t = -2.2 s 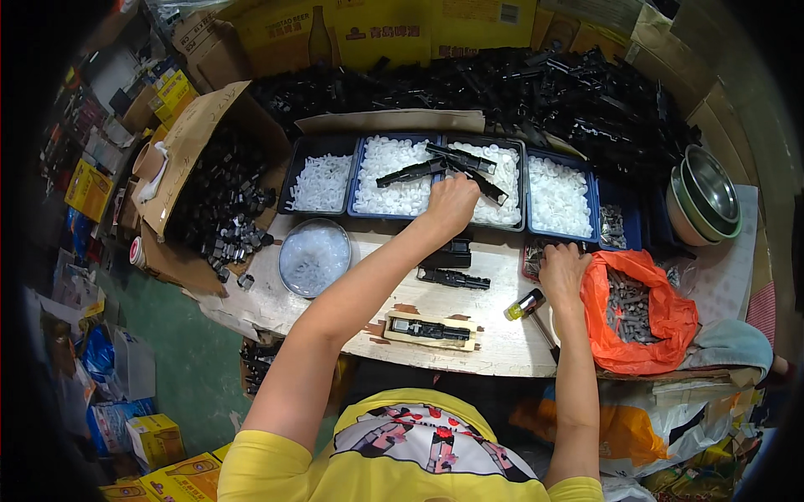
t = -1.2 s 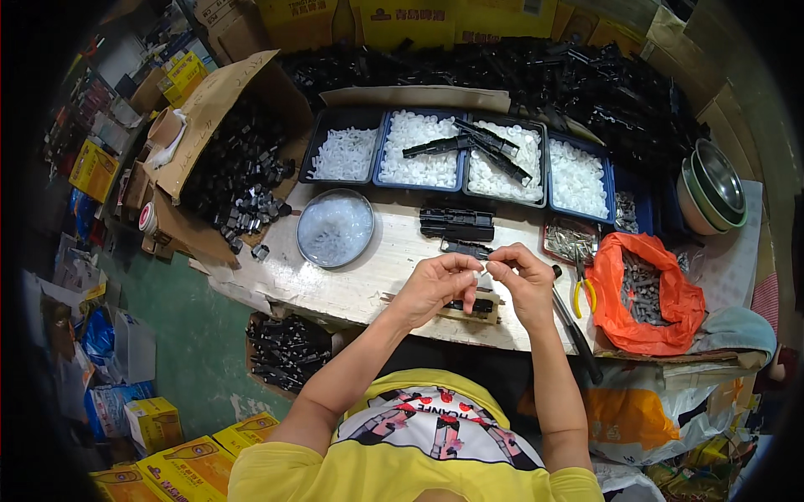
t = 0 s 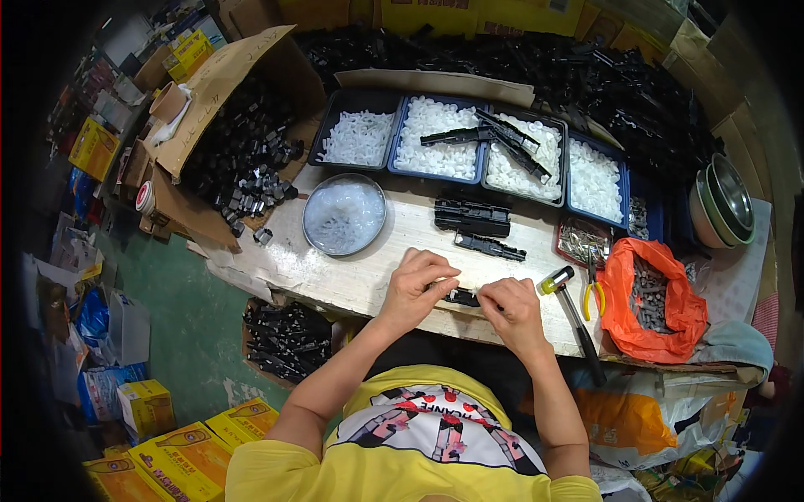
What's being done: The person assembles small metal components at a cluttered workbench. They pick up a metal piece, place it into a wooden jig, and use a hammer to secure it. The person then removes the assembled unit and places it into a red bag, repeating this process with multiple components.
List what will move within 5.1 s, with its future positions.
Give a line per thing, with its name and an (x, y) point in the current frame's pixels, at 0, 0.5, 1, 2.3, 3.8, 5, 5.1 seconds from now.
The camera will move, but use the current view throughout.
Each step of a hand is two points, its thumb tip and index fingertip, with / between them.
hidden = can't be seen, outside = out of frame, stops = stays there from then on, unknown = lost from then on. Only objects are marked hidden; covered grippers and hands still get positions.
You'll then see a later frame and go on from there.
small white plastic gear: hidden hidden hidden (558, 223) (484, 283) hidden hidden
left hand: (454, 287)/(458, 275) (454, 308)/(458, 288) (459, 303)/(469, 285) (556, 223)/(557, 216) (471, 283)/(475, 276) (464, 305)/(467, 295) (464, 305)/(467, 298)
right hand: (481, 300)/(482, 296) (473, 304)/(469, 297) (539, 284)/(539, 278) (576, 255)/(577, 250) (490, 294)/(493, 288) (633, 283)/(635, 279) (646, 294)/(653, 285)

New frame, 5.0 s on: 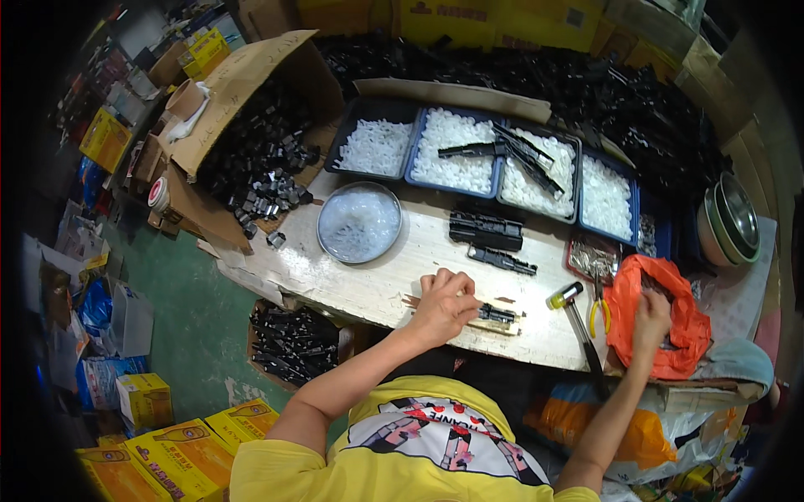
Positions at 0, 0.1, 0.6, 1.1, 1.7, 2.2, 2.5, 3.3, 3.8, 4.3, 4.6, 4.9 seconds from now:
small grey plastic piece: hidden hidden hidden hidden hidden (652, 301) (555, 303) (531, 310) (514, 315) (502, 315) stops
small translucent plastic piece: hidden hidden hidden (385, 143) (351, 217) (351, 224) (385, 236) (459, 286) (466, 296) hidden hidden hidden
left hand: (475, 316)/(478, 307) (475, 317)/(478, 310) (392, 165)/(387, 164) (387, 147)/(384, 152) (347, 223)/(349, 217) (346, 228)/(348, 221) (383, 241)/(386, 237) (453, 284)/(456, 282) (464, 305)/(469, 288) (473, 316)/(479, 298) (473, 316)/(478, 303) (473, 316)/(475, 313)
right hand: (640, 300)/(641, 297) (651, 312)/(659, 303) (654, 310)/(661, 307) (651, 307)/(656, 304) (674, 309)/(672, 303) (650, 303)/(655, 293) (555, 306)/(558, 291) (482, 309)/(481, 292) (525, 315)/(523, 314) (514, 319)/(514, 320) stops

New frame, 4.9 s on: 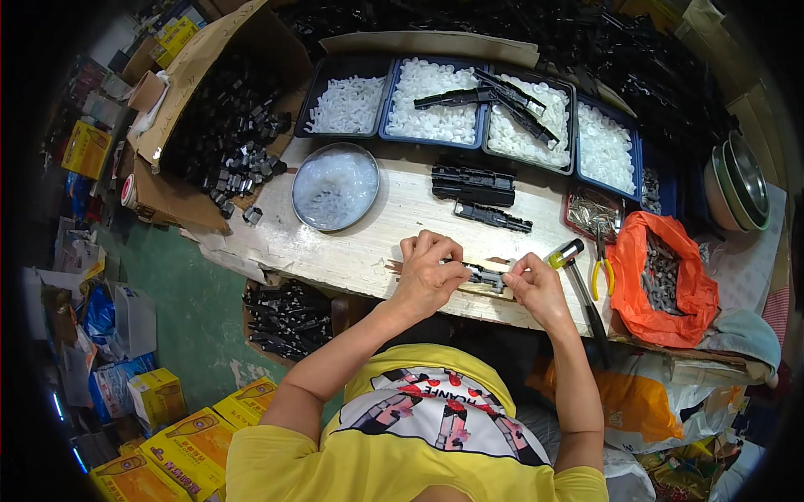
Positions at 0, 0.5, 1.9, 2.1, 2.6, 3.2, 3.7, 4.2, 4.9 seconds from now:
small hammer with yellow tip: (582, 291) (582, 291) (582, 291) (582, 291) (582, 291) (582, 291) (579, 282) (554, 317) (548, 316)
black plastic cover half: (492, 217) (492, 216) (511, 242) (466, 266) (459, 266) (461, 267) (476, 272) stops
left hand: (463, 279)/(465, 276) (465, 279)/(466, 275) (455, 281)/(457, 254) (437, 282)/(435, 248) (435, 281)/(436, 252) (435, 281)/(445, 251) (433, 278)/(468, 274) (436, 281)/(468, 272) (433, 271)/(467, 254)
right hand: (505, 275)/(514, 279) (495, 233)/(499, 219) (506, 257)/(508, 235) (479, 279)/(479, 258) (465, 280)/(463, 260) (474, 279)/(473, 253) (575, 286)/(582, 270) (530, 303)/(533, 286) (519, 295)/(526, 289)

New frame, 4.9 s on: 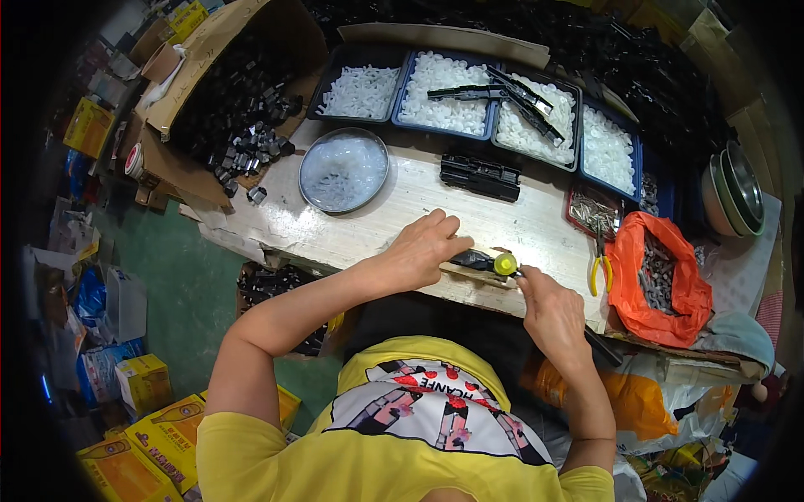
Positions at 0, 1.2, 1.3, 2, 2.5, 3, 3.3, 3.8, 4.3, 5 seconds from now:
small hammer with yellow tip: (550, 305) (558, 281) (562, 285) (554, 280) stops
yellow-handled pliers: (601, 264) (601, 264) (601, 264) (560, 282) (483, 284) (471, 317) (502, 293) (608, 287) (604, 267) (604, 268)
black plastic housing half: (477, 264) (477, 264) (477, 264) (432, 252) (428, 271) (404, 329) (305, 305) (284, 316) hidden hidden
black plastic cover half: (477, 261) (477, 261) (477, 261) (434, 249) (430, 269) (409, 326) (307, 303) (285, 315) hidden hidden
left hand: (437, 258)/(471, 243) (462, 275)/(477, 234) (470, 275)/(492, 245) (444, 241)/(450, 223) (448, 268)/(450, 244) (433, 301)/(447, 306) (336, 308)/(338, 300) (294, 330)/(296, 312) (279, 315)/(275, 302) (271, 203)/(259, 187)
right hand: (522, 283)/(528, 278) (537, 252)/(543, 246) (545, 260)/(551, 254) (543, 282)/(558, 278) (474, 300)/(487, 289) (475, 331)/(483, 318) (503, 298)/(513, 286) (599, 283)/(603, 287) (595, 269)/(609, 270) (508, 116)/(507, 105)

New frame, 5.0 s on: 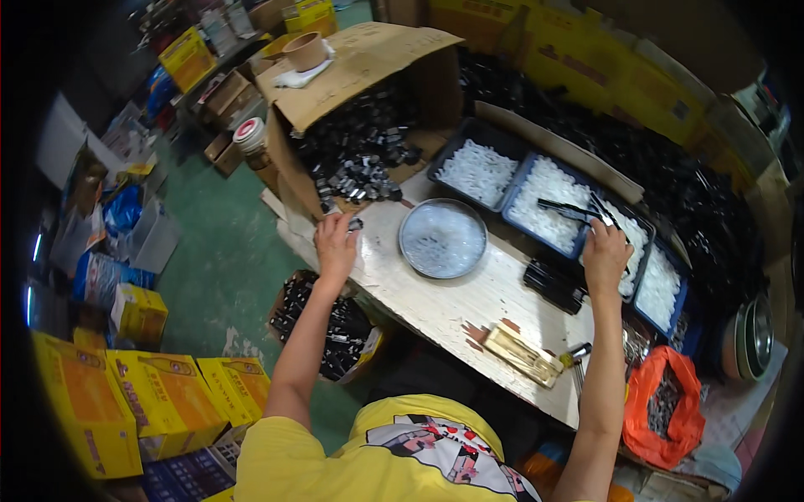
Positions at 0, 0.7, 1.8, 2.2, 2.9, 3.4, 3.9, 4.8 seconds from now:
black plastic housing half: (550, 291) (553, 295) (532, 358) (525, 351) (554, 361) stops
small metal clip: (354, 225) (358, 230) (476, 329) (472, 328) (499, 337) (497, 337) stops
left hand: (354, 235)/(349, 216) (357, 237)/(356, 224) (463, 336)/(470, 332) (465, 338)/(470, 324) (495, 344)/(509, 335) (496, 337)/(497, 332) (535, 223)/(530, 215) (549, 222)/(546, 212)
right hand: (589, 236)/(591, 226) (562, 319)/(571, 304) (501, 338)/(497, 327) (521, 350)/(521, 334) (526, 359)/(533, 341) (540, 355)/(542, 343) (625, 337)/(629, 334) (624, 335)/(624, 327)

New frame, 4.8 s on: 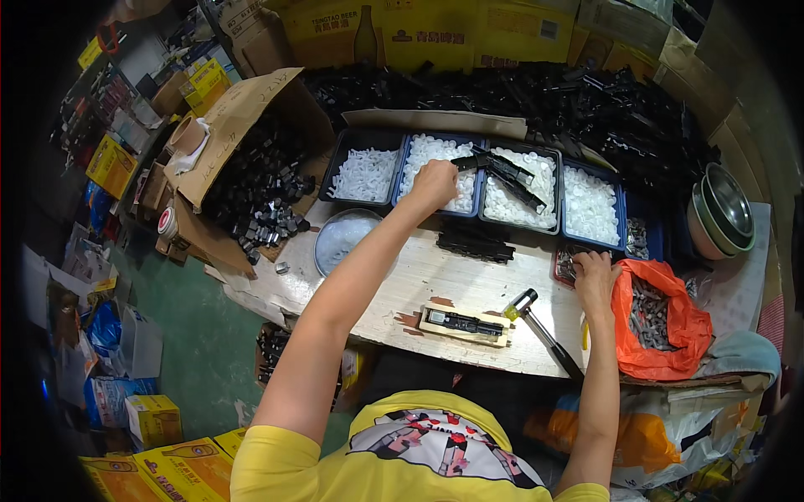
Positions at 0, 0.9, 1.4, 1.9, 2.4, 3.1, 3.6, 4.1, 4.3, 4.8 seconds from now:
small white plastic gear: (454, 179) (469, 300) (469, 305) (470, 305) (472, 305) (455, 317) hidden hidden hidden hidden
left hand: (456, 191)/(450, 183) (465, 306)/(466, 288) (466, 311)/(469, 288) (466, 312)/(468, 289) (460, 312)/(465, 298) (446, 316)/(450, 302) (451, 322)/(453, 308) (508, 217)/(504, 213) (504, 215)/(503, 213) (504, 201)/(505, 200)
right hand: (579, 269)/(577, 261) (481, 298)/(480, 295) (472, 301)/(473, 299) (475, 302)/(477, 302) (478, 306)/(478, 299) (462, 319)/(462, 315) (506, 297)/(506, 292) (581, 267)/(581, 261) (583, 265)/(582, 260) (588, 259)/(588, 257)

